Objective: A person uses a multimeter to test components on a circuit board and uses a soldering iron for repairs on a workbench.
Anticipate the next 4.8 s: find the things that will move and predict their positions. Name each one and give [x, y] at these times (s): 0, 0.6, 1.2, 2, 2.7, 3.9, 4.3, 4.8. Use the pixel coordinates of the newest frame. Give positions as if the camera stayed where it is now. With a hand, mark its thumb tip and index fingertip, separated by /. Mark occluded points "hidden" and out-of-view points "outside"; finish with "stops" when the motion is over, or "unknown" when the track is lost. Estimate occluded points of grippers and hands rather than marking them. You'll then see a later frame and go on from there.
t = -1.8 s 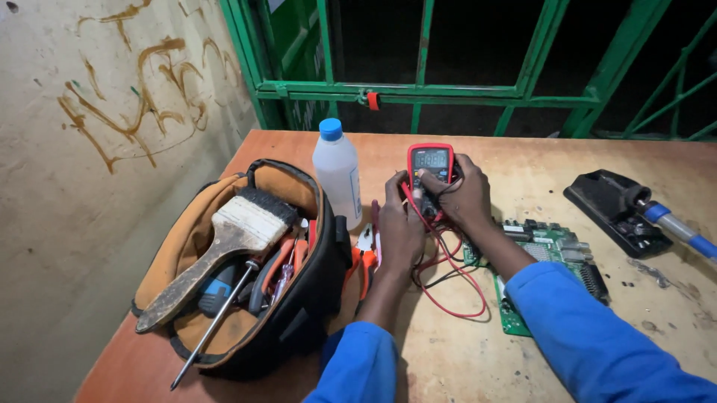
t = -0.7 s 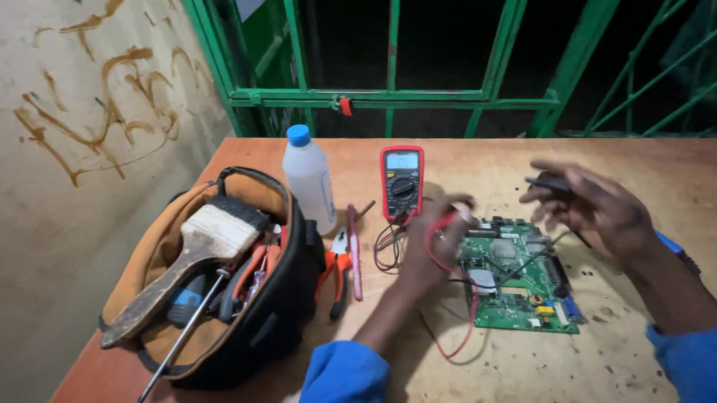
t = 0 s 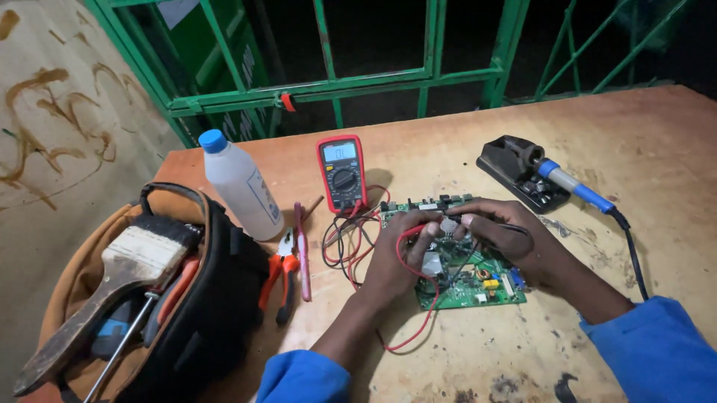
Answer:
red test probe: [423, 228] [418, 226] [397, 221] stops
black test probe: [473, 221] [471, 226] [488, 213] [487, 168] [484, 169] [488, 168] [484, 170] [484, 172]
left hand: [437, 225]/[443, 217] [434, 224]/[436, 220] [417, 218]/[413, 220] [413, 223]/[409, 220] stops
right hand: [463, 217]/[446, 210] [453, 234]/[440, 222] [470, 213]/[467, 202] [473, 184]/[476, 183] stops

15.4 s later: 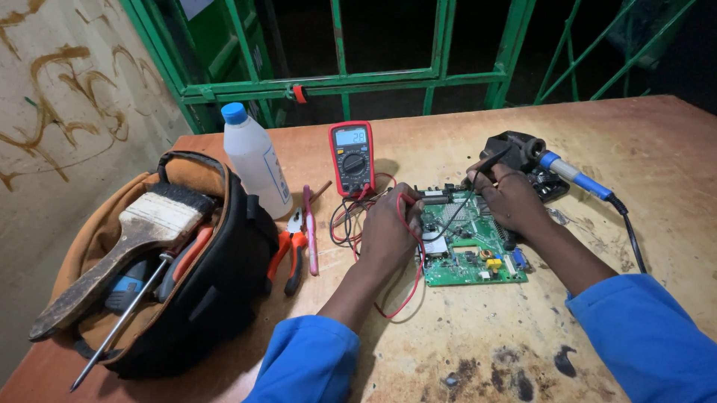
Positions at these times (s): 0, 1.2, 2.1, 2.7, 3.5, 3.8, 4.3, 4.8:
black test probe: [487, 163] [488, 163] [480, 170] stops
right hand: [475, 174]/[474, 172] [475, 172]/[474, 173] [469, 185]/[466, 187] [460, 190]/[461, 194] [458, 187]/[459, 192] stops

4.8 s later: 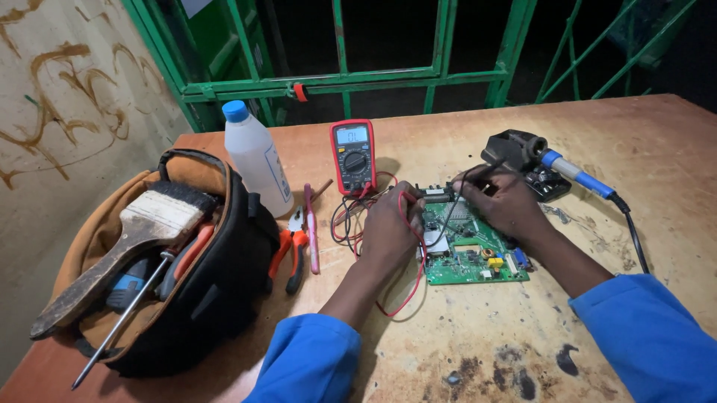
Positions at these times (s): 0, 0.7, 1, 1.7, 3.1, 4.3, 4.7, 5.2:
right hand: [461, 184]/[457, 188] [451, 194]/[445, 185] stops

